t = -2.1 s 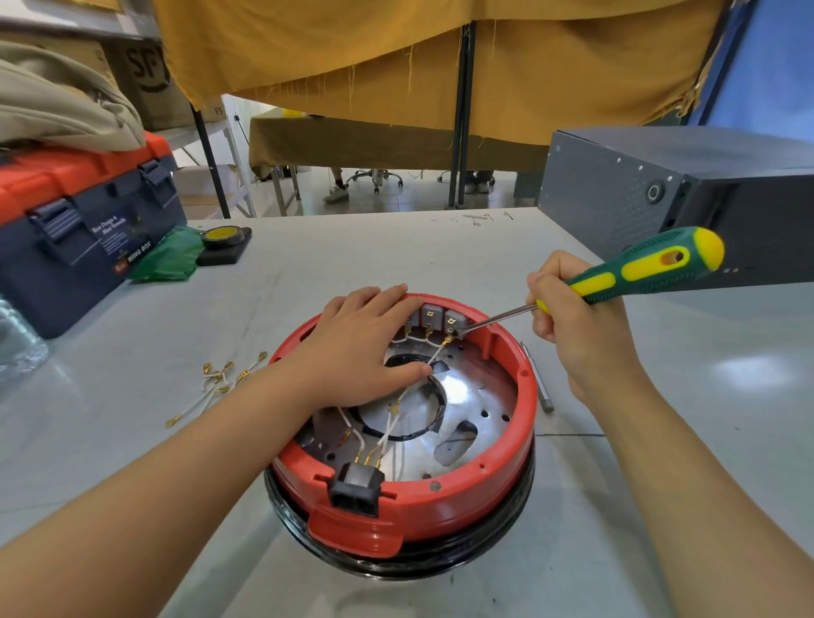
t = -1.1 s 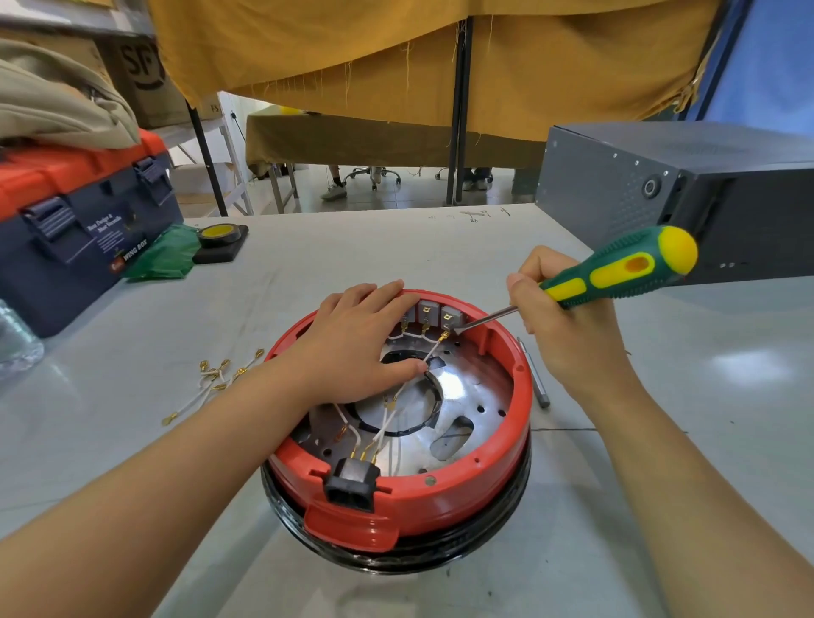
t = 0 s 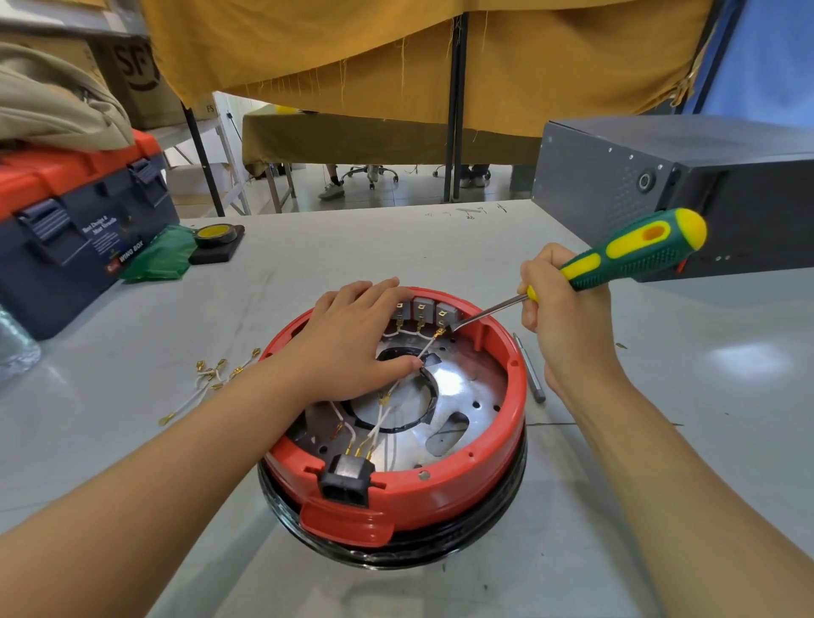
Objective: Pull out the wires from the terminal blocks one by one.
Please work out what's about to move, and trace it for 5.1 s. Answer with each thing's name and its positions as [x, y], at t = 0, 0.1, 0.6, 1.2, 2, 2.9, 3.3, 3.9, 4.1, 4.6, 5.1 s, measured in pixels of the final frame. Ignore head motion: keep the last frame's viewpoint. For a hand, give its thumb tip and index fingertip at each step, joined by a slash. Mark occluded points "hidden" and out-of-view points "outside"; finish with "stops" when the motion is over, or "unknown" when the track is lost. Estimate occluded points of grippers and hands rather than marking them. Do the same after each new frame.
green and yellow screwdriver: [595, 265] [595, 264] [592, 266] [595, 262] [602, 266] [584, 266] [565, 270] [571, 267] [581, 260] [555, 273] [574, 270]
left hand: [423, 356]/[417, 283] [424, 355]/[416, 285] [423, 356]/[415, 289] [424, 356]/[412, 312] [400, 307]/[393, 262] [421, 352]/[425, 282] [427, 343]/[433, 289] [426, 343]/[434, 287] [425, 343]/[433, 287] [423, 345]/[433, 286] [418, 341]/[426, 280]
right hand: [523, 274]/[534, 298] [524, 273]/[535, 299] [517, 265]/[535, 292] [524, 274]/[540, 294] [529, 264]/[539, 291] [509, 264]/[522, 295] [500, 266]/[519, 298] [501, 267]/[521, 299] [511, 264]/[531, 296] [493, 268]/[517, 301] [504, 266]/[521, 295]

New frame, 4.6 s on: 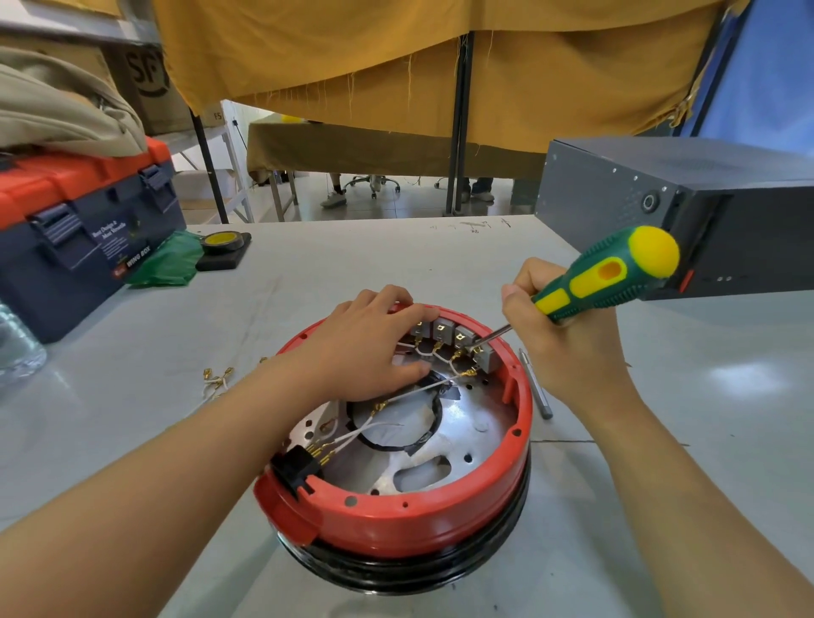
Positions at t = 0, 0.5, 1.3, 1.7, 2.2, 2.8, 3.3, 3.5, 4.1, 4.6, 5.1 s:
green and yellow screwdriver: [568, 293] [586, 290] [565, 293] [545, 304] [569, 270] [585, 277] [561, 296] [563, 300] [575, 264] [558, 263] [557, 274]
right hand: [506, 285]/[530, 319] [516, 283]/[533, 313] [502, 285]/[522, 315] [485, 297]/[506, 322] [508, 276]/[524, 303] [516, 283]/[536, 312] [496, 294]/[518, 319] [493, 304]/[513, 319] [506, 282]/[523, 303] [497, 273]/[519, 300] [488, 286]/[503, 312]

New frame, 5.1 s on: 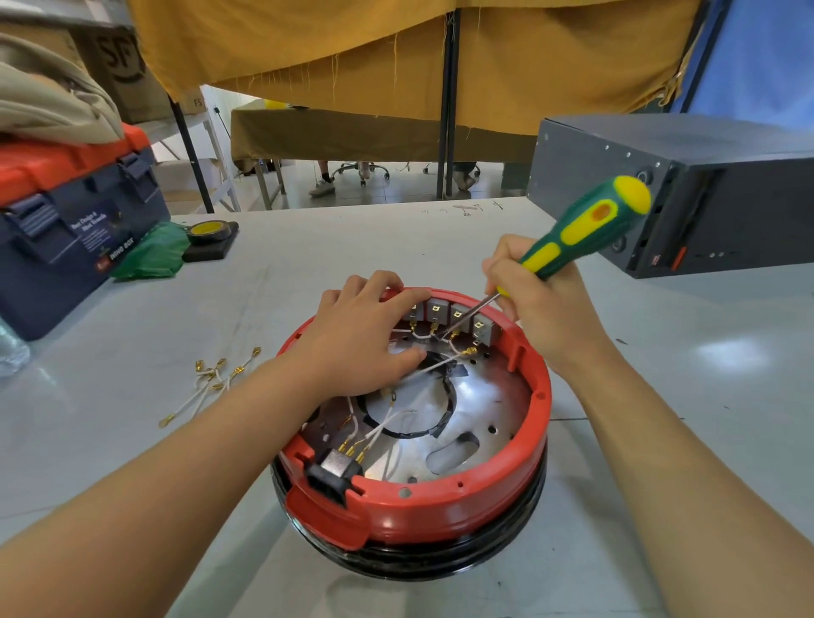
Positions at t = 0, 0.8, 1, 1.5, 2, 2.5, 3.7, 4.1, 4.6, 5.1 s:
green and yellow screwdriver: [553, 251] [578, 273] [582, 271] [599, 250] [573, 269] [602, 247] [588, 259] [602, 245] [603, 244] [584, 258]
right hand: [483, 266]/[499, 292] [508, 268]/[528, 298] [508, 272]/[533, 298] [524, 260]/[533, 287] [504, 267]/[523, 295] [527, 262]/[542, 287] [517, 261]/[523, 290] [525, 260]/[546, 286] [529, 261]/[540, 289] [515, 264]/[530, 292]

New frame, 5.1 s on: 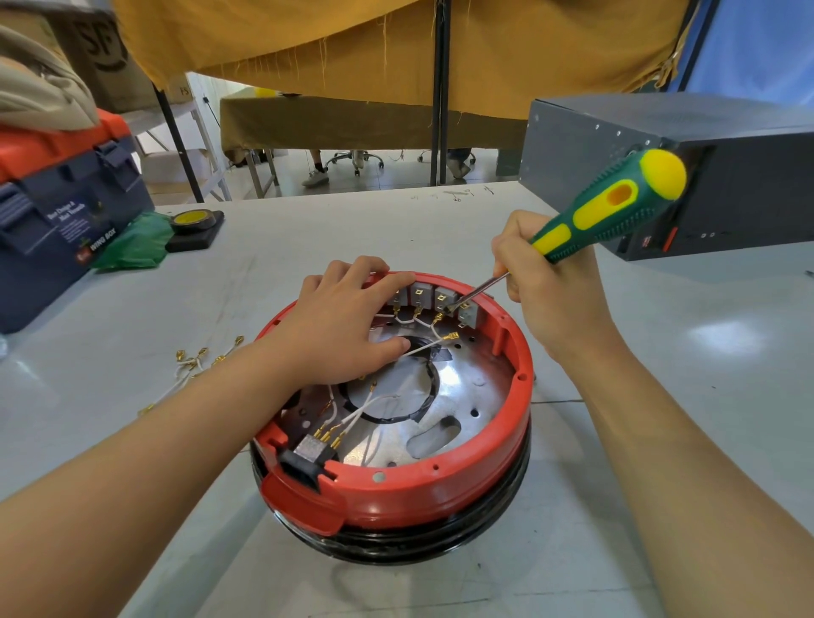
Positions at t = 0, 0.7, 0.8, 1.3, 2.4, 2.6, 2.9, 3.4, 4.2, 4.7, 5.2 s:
green and yellow screwdriver: [566, 234] [581, 221] [586, 219] [587, 219] [555, 218] [561, 198] [556, 188] [544, 206] [591, 209] [583, 211] [561, 217]
left hand: [413, 333]/[417, 263] [414, 332]/[418, 263] [413, 332]/[419, 262] [412, 333]/[418, 264] [413, 335]/[419, 264] [413, 335]/[419, 263] [413, 335]/[419, 263] [415, 333]/[421, 264] [401, 327]/[399, 262] [423, 326]/[409, 250] [434, 333]/[441, 259]
right hand: [496, 243]/[511, 271] [506, 239]/[521, 270] [507, 239]/[520, 271] [513, 241]/[521, 269] [493, 240]/[502, 269] [496, 225]/[506, 255] [493, 220]/[507, 241] [480, 237]/[498, 263] [510, 217]/[538, 241] [497, 204]/[527, 249] [491, 217]/[517, 257]

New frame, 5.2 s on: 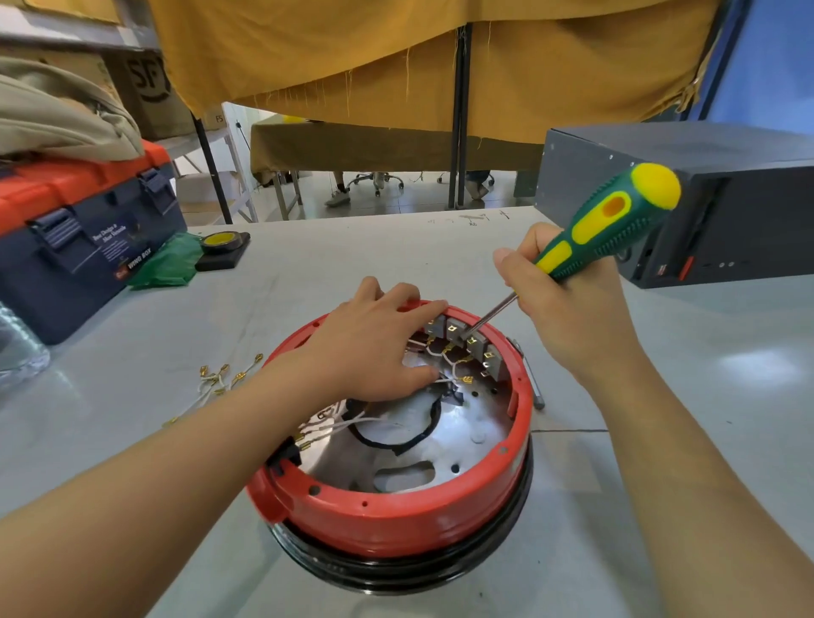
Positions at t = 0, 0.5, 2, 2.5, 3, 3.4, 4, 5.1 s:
green and yellow screwdriver: [566, 251] [545, 265] [607, 246] [578, 261] [572, 262] [585, 258] [563, 269] [584, 267]
left hand: [444, 357]/[453, 286] [431, 353]/[442, 291] [430, 350]/[443, 293] [423, 349]/[420, 292] [431, 353]/[442, 293] [431, 356]/[443, 294] [440, 358]/[451, 299] [438, 358]/[450, 296]
right hand: [499, 250]/[524, 288] [487, 265]/[512, 296] [526, 257]/[552, 286] [500, 250]/[527, 288] [499, 252]/[525, 293] [510, 245]/[536, 293] [500, 267]/[520, 300] [506, 268]/[522, 301]

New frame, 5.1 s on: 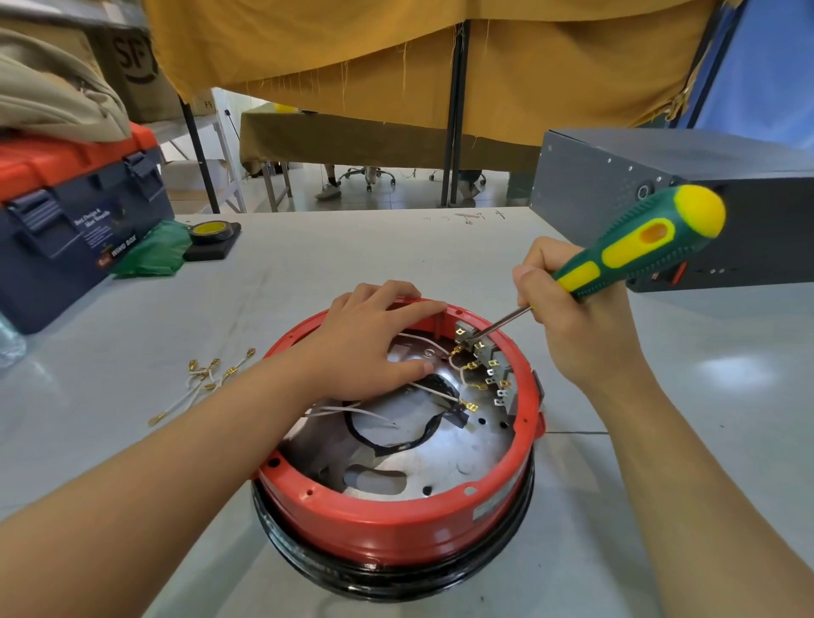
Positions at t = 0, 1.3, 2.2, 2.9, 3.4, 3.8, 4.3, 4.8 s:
green and yellow screwdriver: [593, 269] [578, 285] [596, 270] [618, 265] [588, 280] [537, 287] [531, 291] [525, 296]
left hand: [439, 357]/[451, 294] [425, 362]/[442, 290] [422, 354]/[433, 287] [422, 354]/[433, 287] [384, 333]/[390, 316] [326, 349]/[311, 310] [314, 331]/[325, 303] [308, 343]/[301, 332]
right hand: [513, 268]/[528, 302] [507, 274]/[524, 309] [521, 279]/[534, 300] [539, 274]/[554, 293] [512, 250]/[513, 279] [471, 284]/[473, 273] [482, 276]/[462, 272] [475, 283]/[473, 284]

